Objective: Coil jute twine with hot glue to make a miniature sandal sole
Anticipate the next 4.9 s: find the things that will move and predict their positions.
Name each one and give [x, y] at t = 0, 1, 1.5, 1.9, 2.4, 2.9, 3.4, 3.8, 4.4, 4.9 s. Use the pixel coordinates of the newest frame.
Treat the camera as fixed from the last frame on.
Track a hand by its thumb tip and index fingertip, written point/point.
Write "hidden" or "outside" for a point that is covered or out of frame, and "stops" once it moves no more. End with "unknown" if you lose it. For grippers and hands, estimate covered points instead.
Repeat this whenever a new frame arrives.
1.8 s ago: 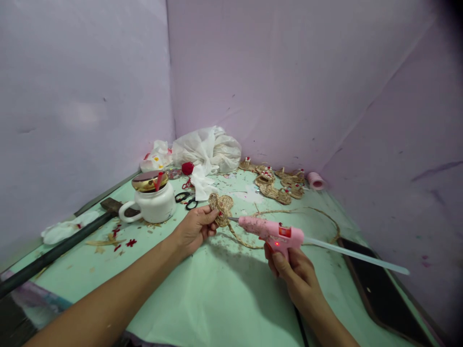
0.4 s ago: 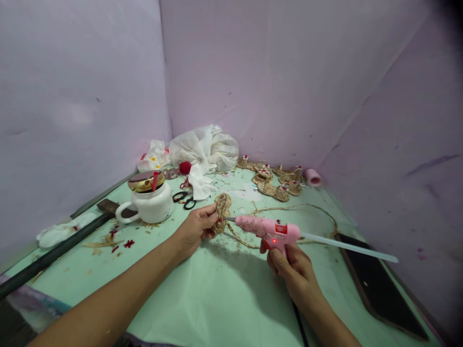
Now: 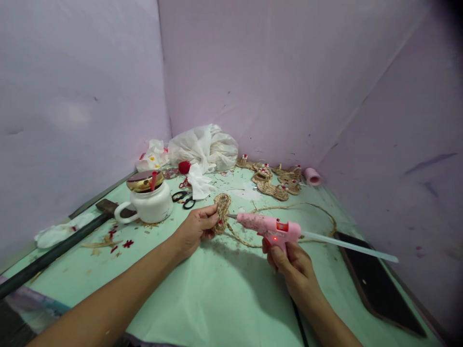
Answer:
pink hot glue gun: [275, 229] [286, 217] [280, 196] [279, 195] [277, 193] [274, 203] stops
coiled jute sandal sole: [221, 214] [221, 215] [217, 211] [216, 211] [217, 212] [218, 212] [218, 214] [218, 215] [220, 220] [222, 225]
braided jute twine strand: [250, 245] [250, 245] [250, 245] [250, 245] [250, 245] [232, 229] [230, 233] [228, 238] [231, 233] [234, 231]
left hand: [226, 216]/[230, 213] [226, 217]/[230, 211] [218, 211]/[221, 209] [219, 212]/[222, 211] [220, 213]/[221, 211] [220, 212]/[220, 211] [221, 215]/[222, 212] [221, 216]/[223, 213] [224, 222]/[226, 221] [226, 228]/[232, 225]
right hand: [272, 245]/[265, 254] [283, 228]/[277, 236] [282, 190]/[279, 188] unknown

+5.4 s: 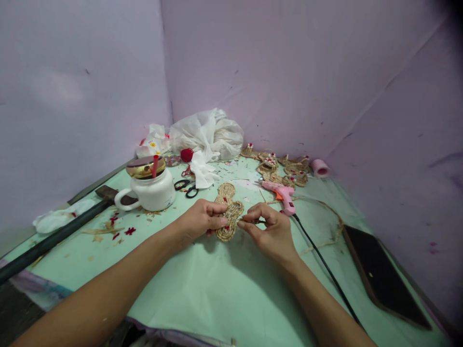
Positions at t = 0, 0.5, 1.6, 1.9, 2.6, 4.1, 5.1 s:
pink hot glue gun: [283, 194] [283, 194] [283, 194] [283, 194] [283, 194] [282, 202] [280, 210]
coiled jute sandal sole: [229, 220] [229, 221] [224, 211] [224, 210] [220, 205] [228, 211] [220, 192]
braided jute twine strand: [245, 221] [247, 221] [243, 217] [243, 223] [263, 227] [252, 219] [258, 228]
left hand: [234, 223]/[240, 222] [233, 226]/[235, 230] [219, 217]/[220, 215] [221, 216]/[220, 215] [219, 210]/[220, 210] [221, 218]/[230, 209] [220, 201]/[220, 191]
right hand: [241, 220]/[246, 223] [238, 222]/[245, 204] [241, 217]/[242, 212] [243, 221]/[242, 225] [264, 210]/[264, 217] [253, 218]/[259, 227] [247, 231]/[247, 223]

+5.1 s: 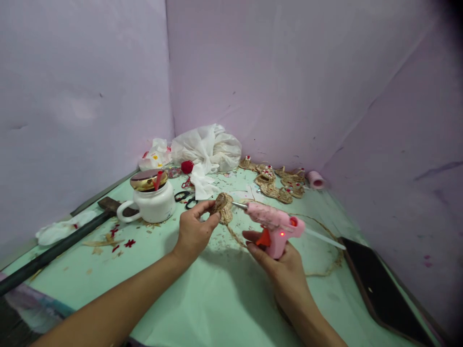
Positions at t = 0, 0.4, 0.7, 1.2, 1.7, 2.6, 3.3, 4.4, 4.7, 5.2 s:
pink hot glue gun: [276, 223] [282, 220] [295, 214] [275, 224] [273, 229] [276, 228] [281, 228] [283, 224] stops
right hand: [246, 244]/[246, 236] [261, 240]/[263, 230] [282, 228]/[276, 218] [271, 236]/[267, 246] [263, 243]/[262, 249] [265, 242]/[272, 255] [268, 239]/[280, 260] [273, 236]/[269, 245] stops

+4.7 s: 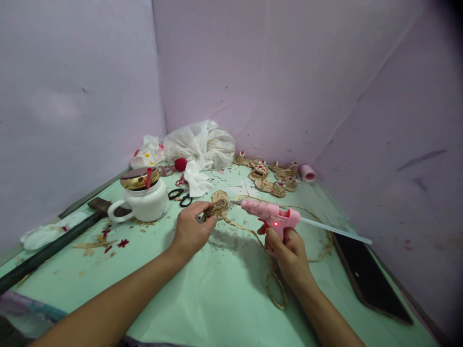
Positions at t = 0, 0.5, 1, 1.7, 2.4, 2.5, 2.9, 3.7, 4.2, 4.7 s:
pink hot glue gun: [275, 216] [275, 216] [275, 216] [268, 205] stops
coiled jute sandal sole: [216, 207] [215, 207] [216, 210] [223, 229] [224, 228] [224, 228] [225, 230] [226, 237] [229, 243] [230, 248]
braided jute twine strand: [253, 233] [253, 233] [253, 233] [253, 233] [243, 239] [243, 238] [248, 231] [251, 233] [250, 239] [248, 242]
left hand: [213, 215]/[216, 207] [214, 215]/[216, 207] [213, 217]/[219, 208] [213, 235]/[222, 234] [214, 234]/[223, 233] [214, 235]/[223, 234] [213, 235]/[224, 237] [214, 241]/[222, 243] [216, 243]/[227, 244] [218, 247]/[229, 249]
right hand: [267, 227]/[262, 233] [266, 228]/[263, 236] [265, 227]/[264, 235] [264, 208]/[268, 217] [240, 240]/[241, 243] [242, 236]/[241, 240] [248, 227]/[248, 231] [251, 229]/[251, 235] [245, 235]/[244, 240] [242, 240]/[243, 244]

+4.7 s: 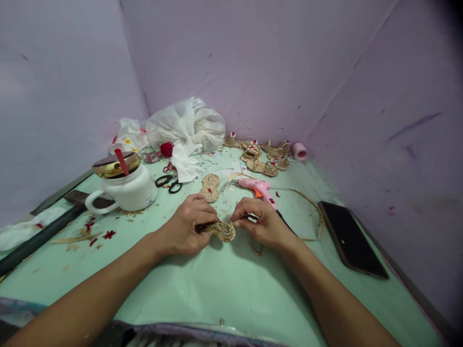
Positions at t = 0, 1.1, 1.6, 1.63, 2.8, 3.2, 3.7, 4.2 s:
pink hot glue gun: [260, 189] [260, 189] [260, 189] [260, 189] [260, 189] [259, 189] [278, 171] [263, 195]
coiled jute sandal sole: [221, 229] [214, 229] [216, 227] [215, 226] [223, 195] [206, 192] stops
braided jute twine strand: [237, 222] [282, 237] [284, 236] [284, 236] [308, 234] [245, 222] stops
left hand: [208, 230]/[220, 230] [210, 232]/[215, 235] [212, 232]/[213, 236] [212, 232]/[214, 235] [231, 208]/[230, 203] [209, 198]/[209, 196] [209, 196]/[203, 203] [210, 194]/[209, 198]
right hand: [233, 221]/[233, 225] [225, 234]/[221, 235] [223, 235]/[220, 236] [223, 236]/[220, 236] [238, 202]/[237, 199] [269, 187]/[272, 196] [268, 195]/[265, 188] [265, 211]/[256, 205]

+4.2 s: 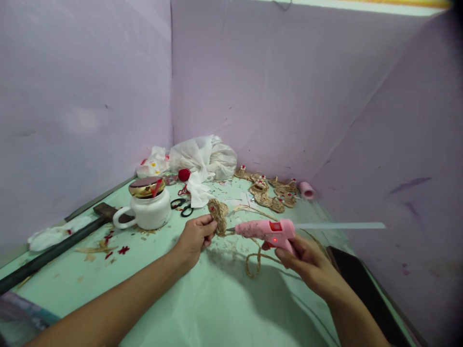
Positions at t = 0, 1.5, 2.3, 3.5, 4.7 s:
pink hot glue gun: [271, 231] [270, 229] [272, 227] [274, 224] [287, 220]
coiled jute sandal sole: [218, 218] [218, 220] [221, 222] [222, 223] [221, 228]
left hand: [222, 224]/[220, 226] [224, 225]/[224, 227] [227, 229]/[228, 229] [228, 230]/[227, 233] [223, 235]/[213, 239]
right hand: [273, 248]/[264, 241] [271, 246]/[276, 252] [272, 243]/[277, 250] [274, 242]/[270, 243] [283, 225]/[284, 233]

